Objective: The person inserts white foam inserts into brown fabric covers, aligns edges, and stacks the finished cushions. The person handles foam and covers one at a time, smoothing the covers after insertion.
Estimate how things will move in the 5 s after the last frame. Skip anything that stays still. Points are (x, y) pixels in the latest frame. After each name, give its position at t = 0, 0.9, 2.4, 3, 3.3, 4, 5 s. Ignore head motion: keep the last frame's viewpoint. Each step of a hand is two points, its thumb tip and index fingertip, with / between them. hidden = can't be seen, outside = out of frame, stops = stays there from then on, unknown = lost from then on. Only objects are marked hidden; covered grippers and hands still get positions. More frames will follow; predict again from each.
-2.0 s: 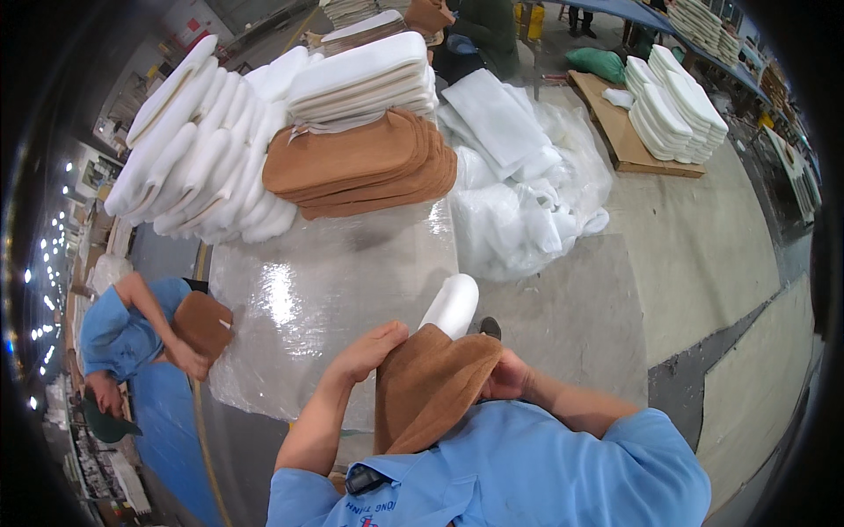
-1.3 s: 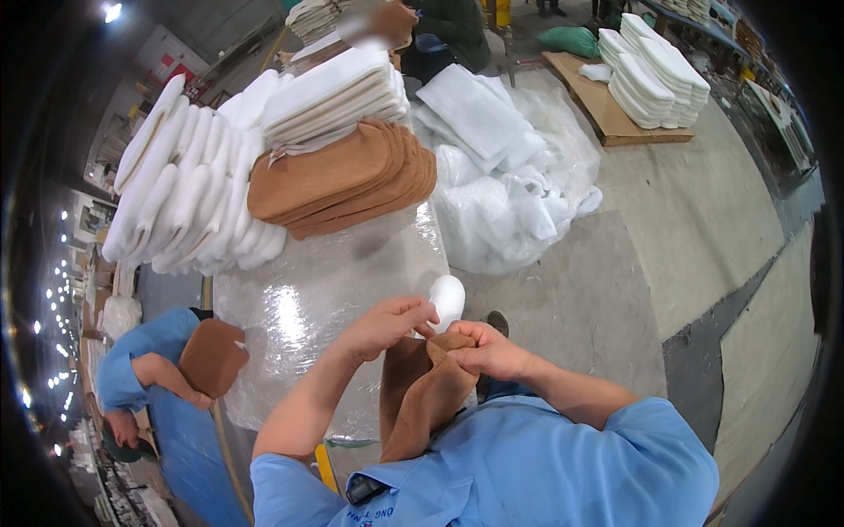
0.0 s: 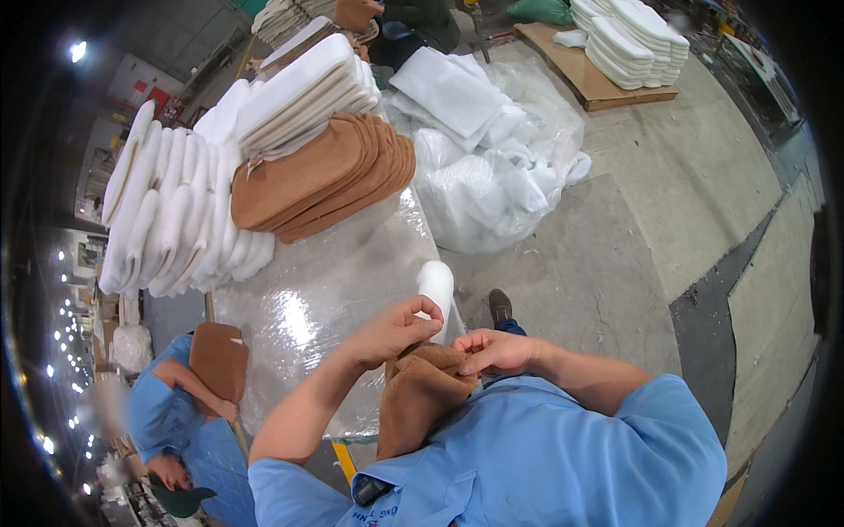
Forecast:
brown fabric cover: (419, 398) (424, 393) (414, 395) (409, 383) (402, 360) (411, 338) (475, 340)
white foam insert: (435, 287) (434, 286) (432, 288) (435, 285) (432, 268) (435, 274) hidden
left hand: (443, 342)/(443, 326) (443, 334)/(442, 335) (449, 350)/(434, 354) (442, 315)/(433, 307) (436, 295)/(428, 290) (433, 278)/(441, 282) (459, 253)/(464, 263)
right hand: (460, 366)/(463, 367) (459, 358)/(449, 357) (459, 350)/(465, 350) (454, 325)/(452, 318) (445, 302)/(440, 299) (444, 280)/(447, 290) (473, 245)/(456, 268)

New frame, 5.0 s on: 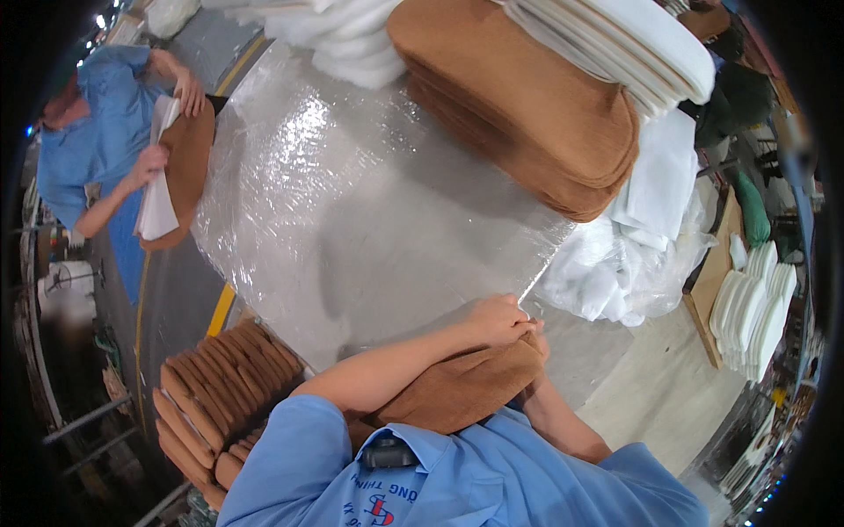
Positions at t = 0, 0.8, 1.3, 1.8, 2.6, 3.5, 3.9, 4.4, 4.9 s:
brown fabric cover: (455, 387) (449, 389) (455, 388) (449, 379) (391, 362) (389, 372) (403, 358) (413, 359) (436, 371)
white foam insert: hidden (500, 321) (502, 317) (509, 309) (303, 354) (489, 321) (487, 306) stops
left hand: (530, 326)/(520, 329) (483, 327)/(464, 335) (442, 315)/(433, 319) (406, 330)/(400, 329) (381, 355)/(384, 335) (414, 330)/(428, 325) (423, 330)/(435, 322) (442, 321)/(448, 316) (452, 312)/(456, 322)
right hand: (540, 319)/(509, 314) (525, 313)/(496, 310) (527, 313)/(500, 314) (532, 303)/(510, 308) (415, 404)/(366, 349) (375, 410)/(414, 376) (485, 337)/(470, 335) (495, 323)/(474, 317) (488, 333)/(469, 328)

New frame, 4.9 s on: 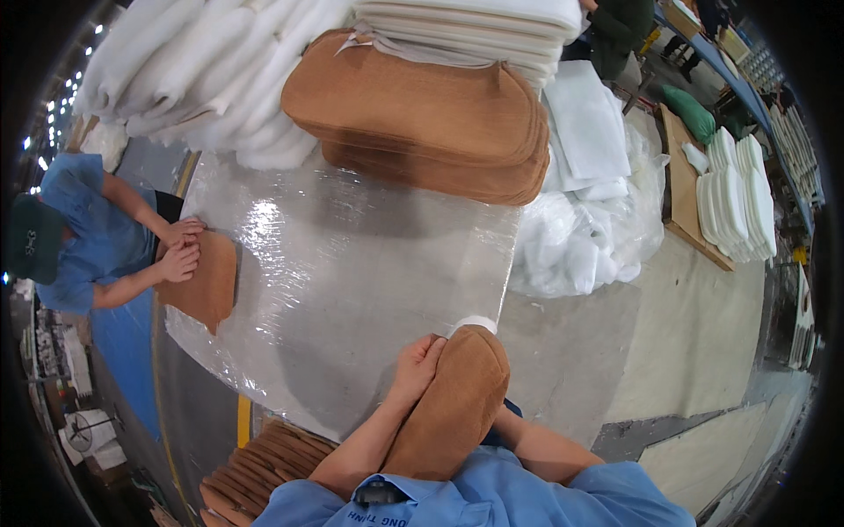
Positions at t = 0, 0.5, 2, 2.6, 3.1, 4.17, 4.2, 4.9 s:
brown fabric cover: (451, 402) (460, 402) (458, 450) (462, 458) (463, 461) (476, 456) (478, 455) (492, 447)
white foam insert: (475, 324) (481, 326) (499, 381) (502, 389) (511, 390) (527, 386) stops
left hand: (442, 340)/(450, 348) (457, 327)/(460, 336) (493, 390)/(483, 388) (501, 404)/(497, 402) (512, 403)/(505, 401) (529, 384)/(514, 386) (528, 387)/(513, 389) (526, 379)/(505, 388)
right hand: (486, 346)/(466, 349) (470, 380)/(459, 385) (518, 392)/(514, 385) (515, 395)/(515, 396) (516, 394)/(513, 399) (535, 392)/(536, 395) (535, 392)/(536, 396) (530, 384)/(529, 391)

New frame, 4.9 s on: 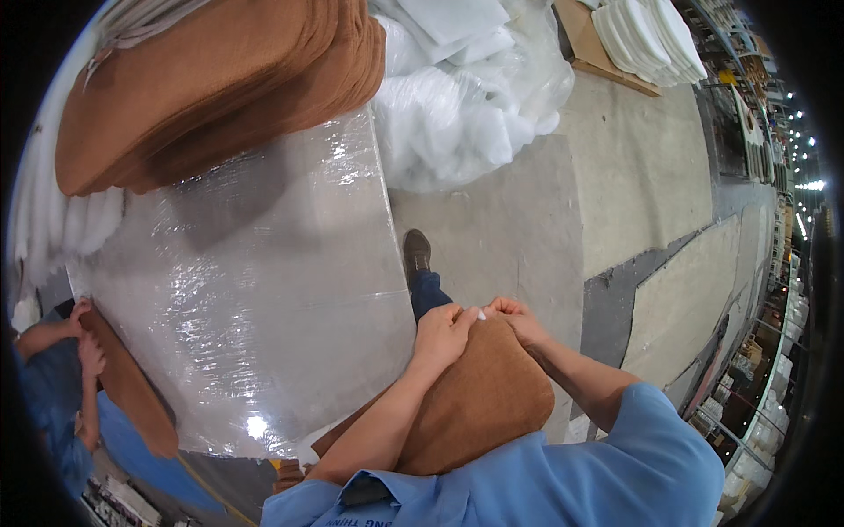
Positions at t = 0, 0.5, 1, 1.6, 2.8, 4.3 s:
brown fabric cover: (475, 398) (472, 400) (452, 396) (424, 392) (416, 394) (273, 363)
white foam insert: (480, 315) (471, 313) hidden hidden hidden (114, 234)
left hand: (476, 307)/(457, 325) (468, 302)/(454, 318) (458, 302)/(441, 315) (446, 308)/(428, 316) (392, 336)/(376, 339) (209, 352)/(229, 312)
right hand: (484, 308)/(486, 316) (470, 315)/(472, 319) (444, 314)/(445, 318) (441, 312)/(432, 319) (469, 320)/(450, 321) (395, 473)/(360, 424)

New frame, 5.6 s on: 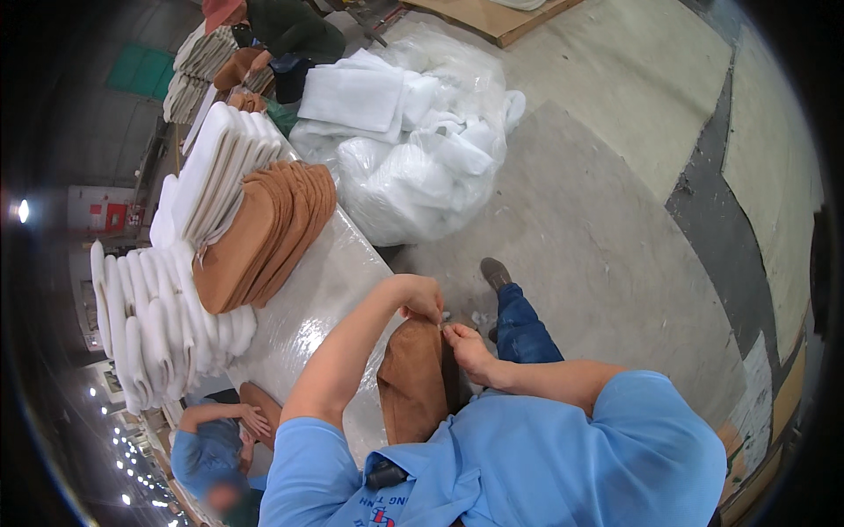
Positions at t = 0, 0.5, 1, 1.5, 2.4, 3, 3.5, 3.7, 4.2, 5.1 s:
brown fabric cover: (415, 379) (429, 373) (458, 362) (497, 358) (511, 347) (485, 356) (446, 372) stops
white foam insert: hidden hidden hidden hidden hidden (469, 309) (426, 339) hidden hidden hidden
left hand: (438, 325)/(432, 322) (449, 306)/(444, 314) (447, 288)/(447, 294) (479, 283)/(481, 292) (477, 285)/(480, 294) (446, 301)/(449, 311) (418, 358)/(429, 349) (425, 352)/(429, 349) (419, 380)/(430, 383) (437, 419)/(449, 422)
right hand: (443, 325)/(435, 335) (459, 312)/(448, 321) (458, 298)/(450, 304) (486, 280)/(472, 295) (480, 280)/(467, 299) (469, 290)/(473, 303) (418, 276)/(428, 293) (398, 290)/(409, 292) (397, 334)/(404, 319) (382, 349)/(390, 334)

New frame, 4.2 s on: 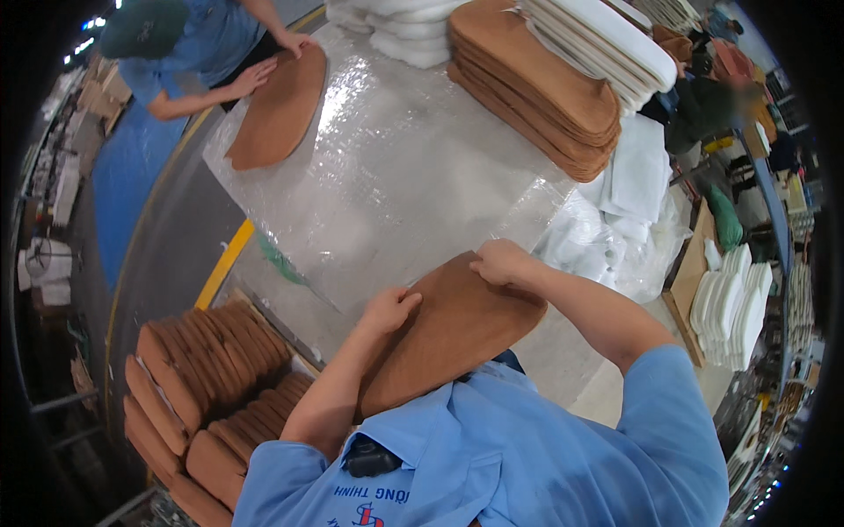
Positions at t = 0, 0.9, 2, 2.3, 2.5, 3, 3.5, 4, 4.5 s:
brown fabric cover: (448, 329) (442, 329) (444, 332) (435, 327) (439, 330) (463, 320) (448, 309) (446, 308) (447, 338)
left hand: (423, 296)/(414, 303) (373, 319)/(368, 328) (356, 359)/(370, 369) (353, 344)/(366, 352) (350, 323)/(356, 331) (487, 294)/(485, 284) (518, 321)/(505, 308) (516, 324)/(507, 316) (508, 316)/(494, 310)
right hand: (471, 265)/(483, 267) (446, 245)/(459, 248) (481, 257)/(493, 275) (510, 254)/(494, 268) (535, 290)/(514, 293) (515, 328)/(504, 320) (499, 317)/(489, 303) (502, 313)/(487, 298) (484, 314)/(475, 312)

